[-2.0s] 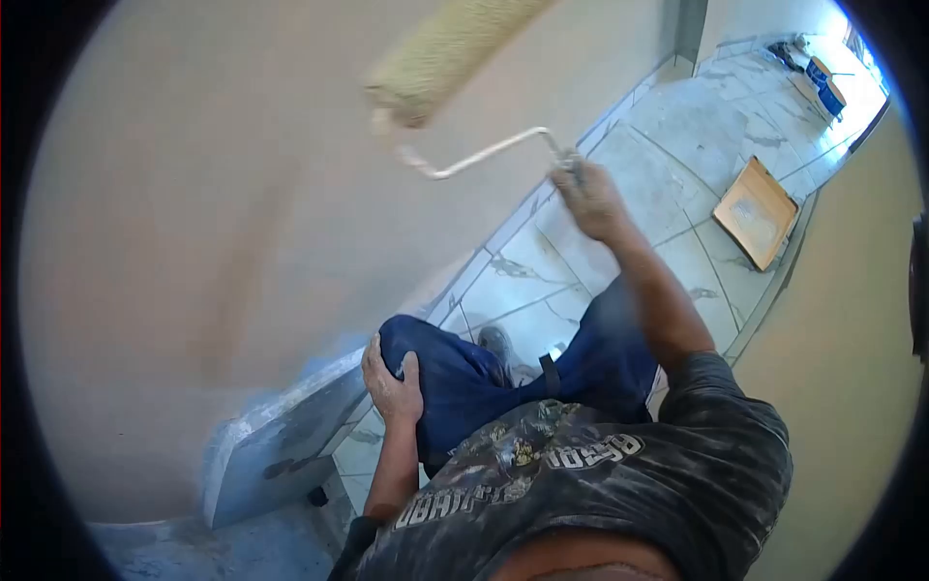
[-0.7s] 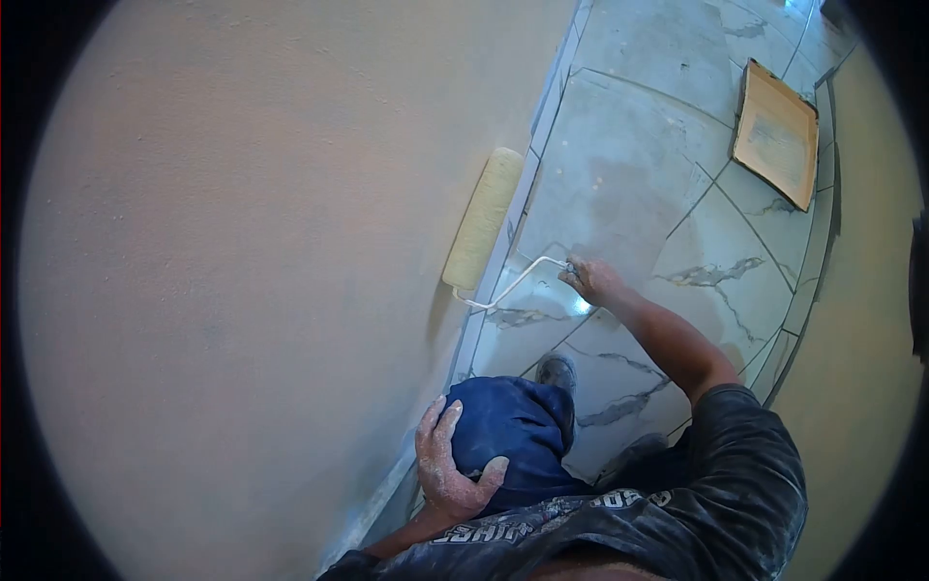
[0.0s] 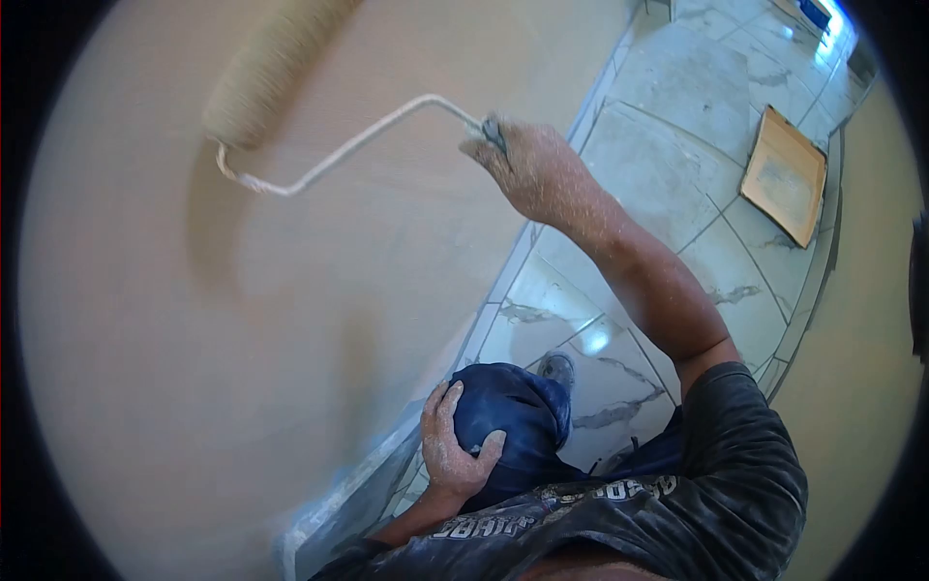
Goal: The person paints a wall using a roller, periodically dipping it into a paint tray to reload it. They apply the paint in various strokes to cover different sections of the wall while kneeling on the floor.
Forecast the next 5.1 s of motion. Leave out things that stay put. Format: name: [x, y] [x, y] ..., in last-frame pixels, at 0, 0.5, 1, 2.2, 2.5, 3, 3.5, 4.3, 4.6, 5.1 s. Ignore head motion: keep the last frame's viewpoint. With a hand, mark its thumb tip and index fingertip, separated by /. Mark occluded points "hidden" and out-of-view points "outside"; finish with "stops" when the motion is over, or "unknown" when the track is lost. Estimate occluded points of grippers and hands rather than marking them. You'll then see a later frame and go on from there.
paint roller: [276, 61] hidden hidden hidden [364, 56] [504, 201] [585, 188] [649, 52] [623, 34] [634, 10]
left hand: [499, 436]/[457, 390] [494, 443]/[444, 410] [514, 417]/[464, 382] [485, 419]/[439, 388] [477, 431]/[439, 395] [495, 417]/[462, 373] [571, 344]/[570, 306] [566, 241]/[559, 227] [543, 245]/[527, 236] [545, 201]/[523, 191]

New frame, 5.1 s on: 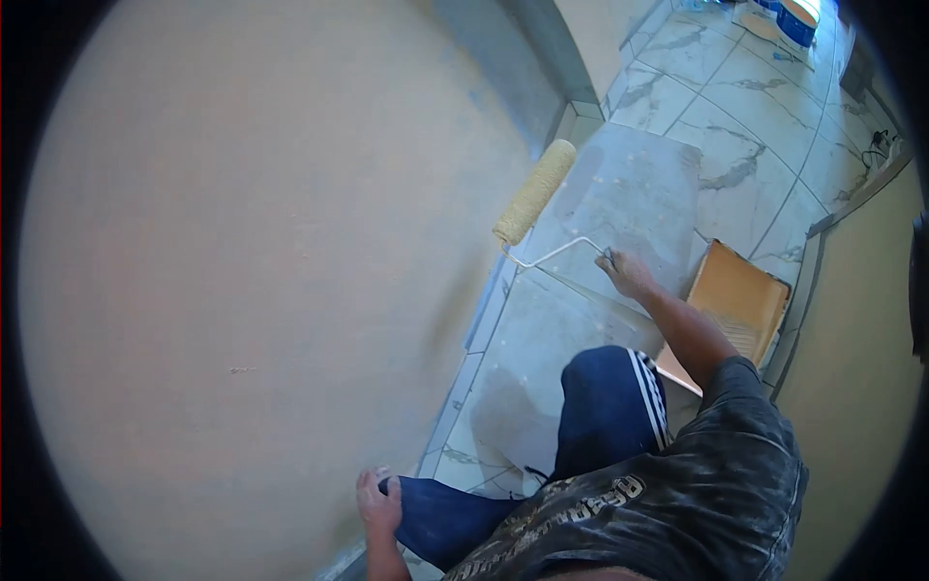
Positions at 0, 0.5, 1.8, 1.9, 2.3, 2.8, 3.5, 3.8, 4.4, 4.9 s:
paint roller: [534, 193] [544, 166] [435, 40] [406, 15] hidden hidden hidden hidden hidden hidden
left hand: [394, 483]/[385, 473] [433, 433]/[409, 402] [440, 375]/[428, 349] [442, 378]/[430, 351] [453, 381]/[438, 353] unknown
right hand: [598, 260]/[611, 265] [610, 214]/[623, 220] [531, 95]/[547, 98] [514, 72]/[531, 77] outside outside unknown

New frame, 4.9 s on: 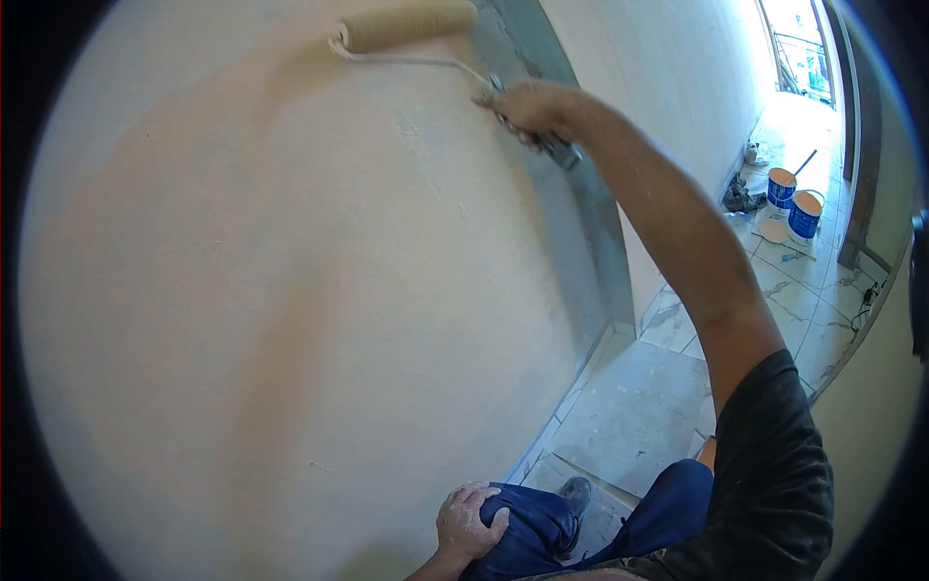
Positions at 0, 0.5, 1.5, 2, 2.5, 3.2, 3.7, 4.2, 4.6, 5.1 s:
paint roller: [408, 25] [403, 21] [515, 262] [551, 364] [566, 401] [524, 404] [437, 302] [253, 104] [198, 32] [441, 175]
left hand: [505, 511]/[494, 492] [504, 512]/[493, 493] [500, 520]/[495, 499] [497, 520]/[495, 499] [506, 513]/[499, 495] [496, 520]/[490, 499] [496, 520]/[487, 502] [490, 522]/[479, 508] [495, 523]/[482, 509] [505, 515]/[495, 503]
right hand: [474, 103]/[510, 126] [477, 91]/[515, 112] [564, 339]/[574, 348] [588, 412]/[599, 416] [606, 449]/[615, 453] [563, 447]/[574, 446] [498, 384]/[514, 387] [335, 202]/[365, 213] [286, 110]/[323, 134] [534, 324]/[545, 337]

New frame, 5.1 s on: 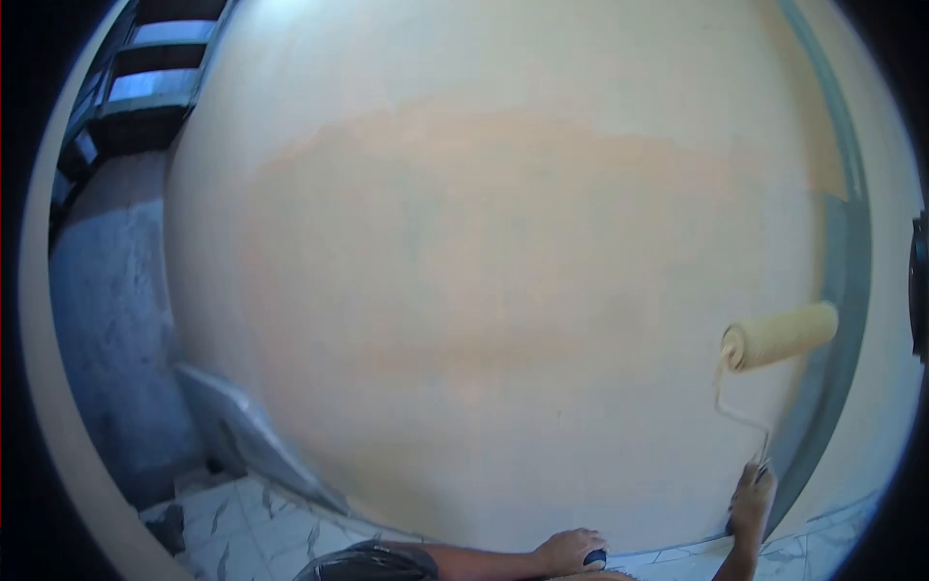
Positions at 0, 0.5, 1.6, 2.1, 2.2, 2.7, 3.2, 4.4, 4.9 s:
paint roller: [781, 336] [782, 405] [823, 492] outside outside outside outside outside outside
left hand: [599, 564]/[602, 553] [580, 503]/[583, 503] [739, 518]/[732, 518] outside outside outside outside outside outside
right hand: [755, 461]/[749, 476] [718, 509]/[724, 517] [756, 551]/[743, 571] outside outside outside outside outside outside

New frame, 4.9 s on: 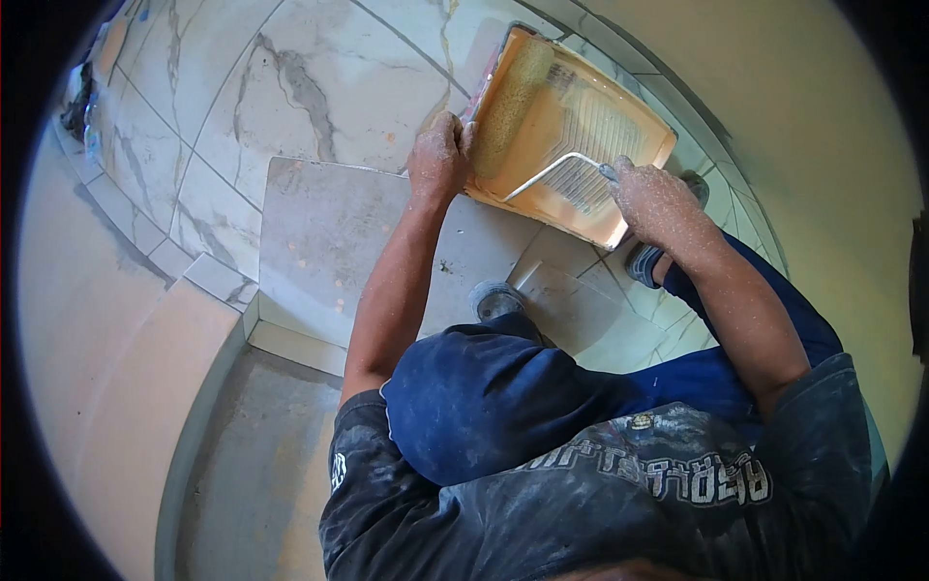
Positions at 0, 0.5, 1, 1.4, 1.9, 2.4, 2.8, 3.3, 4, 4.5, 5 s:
paint roller: [509, 110] [534, 119] [557, 137] [573, 146] [501, 129] [512, 113] [534, 124] [546, 137] [522, 148] [515, 119] [499, 123]
orange paint tray: [565, 135] [563, 135] [550, 131] [543, 127] stops
left hand: [472, 125]/[454, 135] [468, 117]/[450, 129] [453, 119]/[434, 130] [442, 116]/[425, 128] stops
right hand: [617, 182]/[630, 180] [648, 194]/[659, 188] [665, 213]/[676, 205] [680, 216]/[691, 211] [638, 182]/[650, 171] [656, 172]/[665, 158] [681, 176]/[690, 163] [687, 189]/[695, 176] [667, 191]/[675, 177] [653, 170]/[664, 160] [630, 160]/[644, 152]

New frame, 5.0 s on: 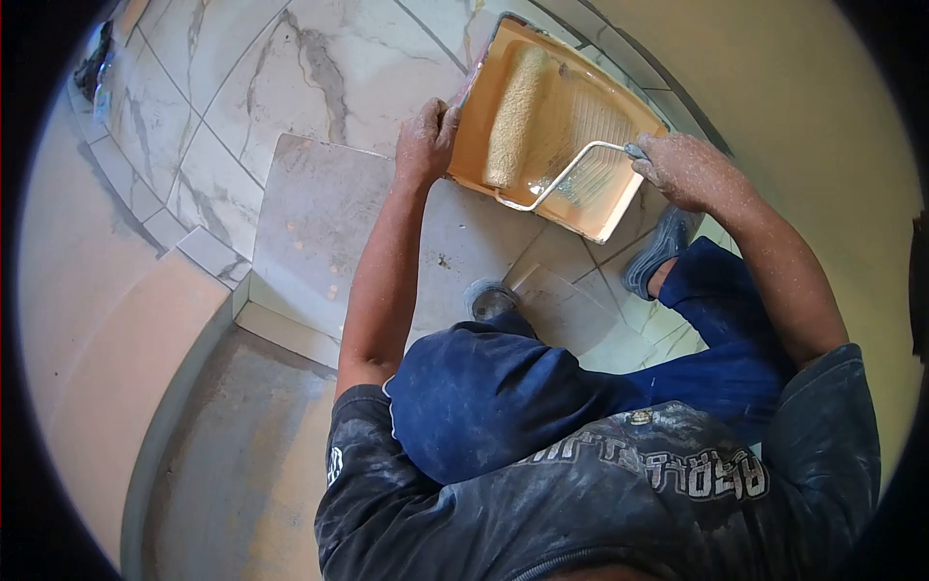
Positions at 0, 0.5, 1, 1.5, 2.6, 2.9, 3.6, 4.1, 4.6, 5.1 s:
paint roller: [515, 119] [579, 142] [545, 127] [533, 121] [502, 103] [525, 111] [573, 132] [584, 139] [516, 104] [558, 122]
right hand: [640, 165]/[652, 159] [698, 204]/[708, 196] [673, 182]/[682, 172] [665, 169]/[674, 158] [619, 156]/[628, 146] [643, 167]/[653, 157] [690, 195]/[700, 184] [697, 204]/[704, 192] [630, 162]/[636, 151] [677, 191]/[684, 179]

